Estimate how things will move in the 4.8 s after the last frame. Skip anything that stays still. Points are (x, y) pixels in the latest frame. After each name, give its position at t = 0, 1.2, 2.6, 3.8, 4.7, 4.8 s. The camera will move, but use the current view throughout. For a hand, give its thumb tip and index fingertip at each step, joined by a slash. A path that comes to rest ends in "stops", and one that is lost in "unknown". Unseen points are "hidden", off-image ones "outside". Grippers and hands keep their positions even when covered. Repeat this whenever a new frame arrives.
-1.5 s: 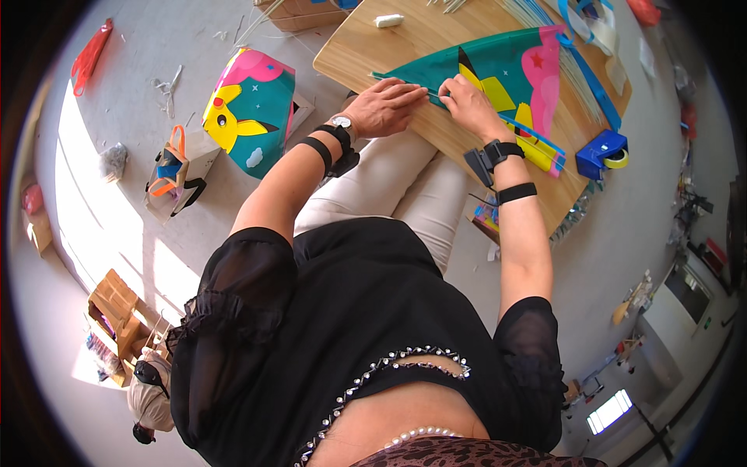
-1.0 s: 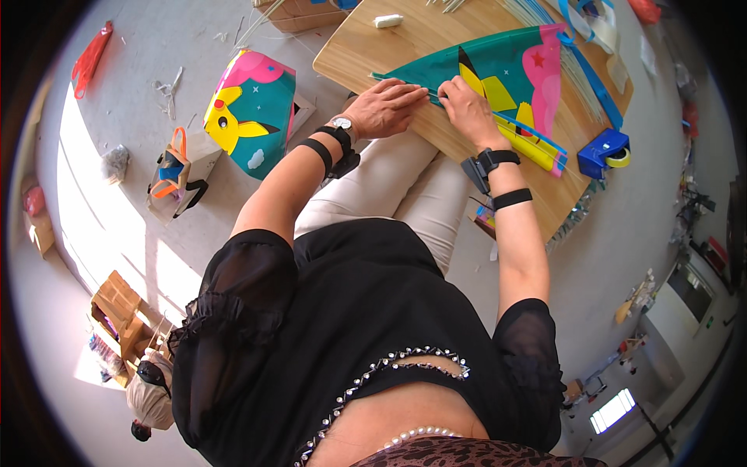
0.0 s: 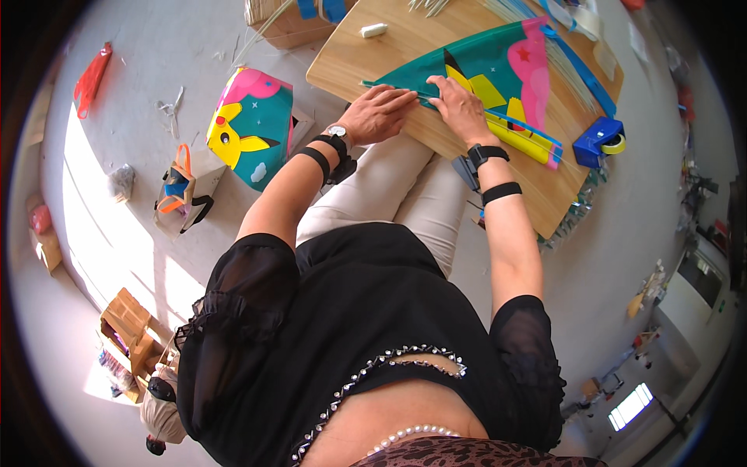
thin pale kite rod: (487, 112) (479, 112) (511, 142) (532, 146) (540, 148) (541, 147)
left hand: (401, 119)/(419, 101) (399, 119)/(418, 102) (430, 117)/(438, 112) (483, 120)/(482, 113) stops
right hand: (431, 98)/(431, 84) (429, 118)/(426, 99) (440, 127)/(446, 102) (429, 140)/(434, 123) (428, 133)/(444, 108) (426, 135)/(440, 110)

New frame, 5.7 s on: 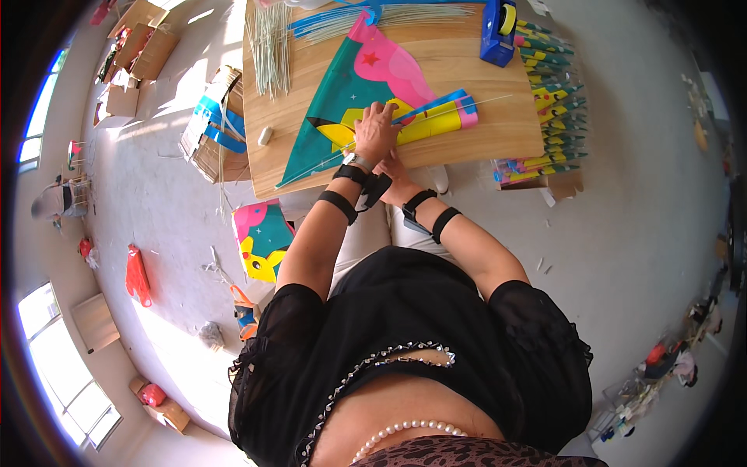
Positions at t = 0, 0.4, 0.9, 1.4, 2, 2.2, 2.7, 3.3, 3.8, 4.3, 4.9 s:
left hand: (400, 126)/(396, 115) (409, 123)/(408, 112) (415, 121)/(419, 108) (344, 131)/(340, 128) (311, 128)/(299, 121) (309, 124)/(300, 117) (303, 125)/(301, 123) (308, 124)/(300, 120) (302, 151)/(299, 129) (311, 143)/(306, 119) (322, 144)/(328, 128)
right hand: (357, 177)/(354, 148) (356, 175)/(345, 146) (353, 180)/(339, 150) (356, 178)/(346, 152) (360, 177)/(353, 142) unknown

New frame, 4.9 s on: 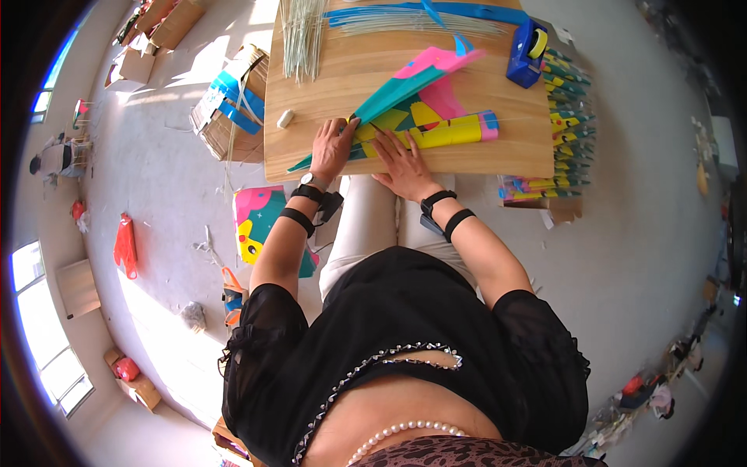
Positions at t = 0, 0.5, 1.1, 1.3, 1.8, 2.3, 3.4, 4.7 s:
left hand: (347, 135)/(355, 120) (351, 147)/(363, 126) (355, 150)/(367, 128) (353, 153)/(362, 133) (331, 167)/(336, 147) (369, 166)/(367, 141) (418, 148)/(418, 122) unknown

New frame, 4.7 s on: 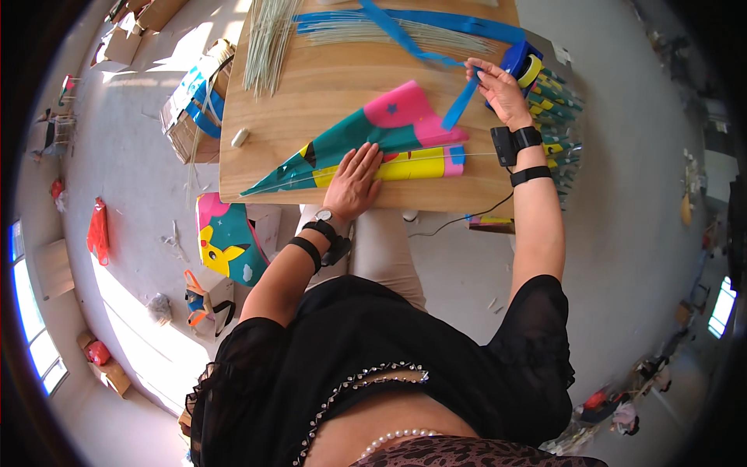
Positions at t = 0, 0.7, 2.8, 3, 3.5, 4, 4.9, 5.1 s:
teal, pink and yellow cartoon kite with blue tails: (370, 145) (367, 144) (368, 141) (385, 139) (382, 139) (375, 139) (364, 142) (364, 143)
right hand: (479, 71)/(469, 59) (557, 4)/outside outside outside outside outside outside outside

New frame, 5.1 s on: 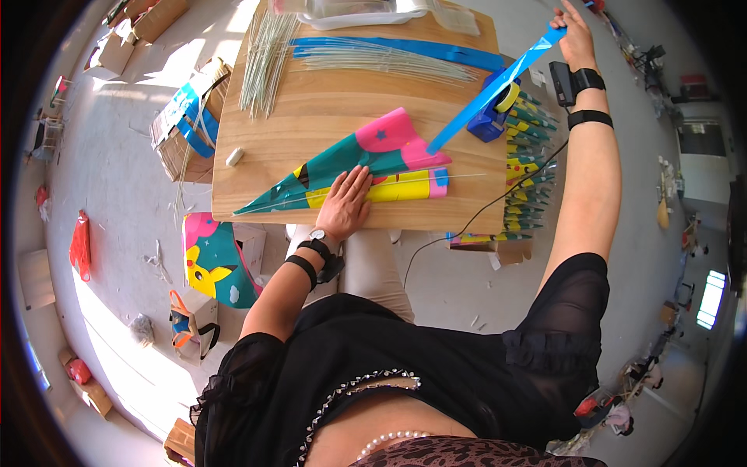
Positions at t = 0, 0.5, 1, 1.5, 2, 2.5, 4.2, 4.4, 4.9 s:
right hand: (563, 9)/outside (549, 22)/(534, 5) (292, 164)/(272, 148) (275, 169)/(261, 160) (268, 175)/(258, 169) (265, 183)/(255, 179) (387, 122)/(375, 110) (427, 134)/(419, 124) (421, 145)/(420, 130)

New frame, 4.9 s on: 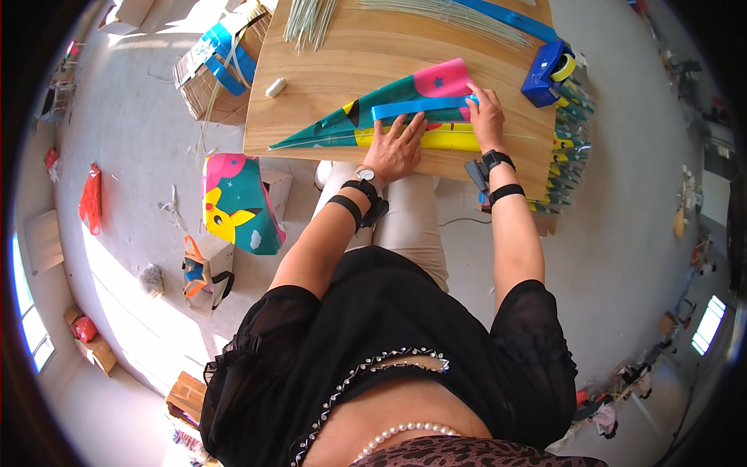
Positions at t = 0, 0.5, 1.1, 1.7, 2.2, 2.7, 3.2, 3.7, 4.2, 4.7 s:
left hand: (416, 145)/(424, 121) (414, 147)/(422, 122) (410, 143)/(419, 121) (378, 105)/(360, 84) (368, 108)/(360, 94) (367, 121)/(378, 113) (371, 134)/(391, 114) stops
right hand: (466, 98)/(466, 84) (421, 123)/(424, 100) stops

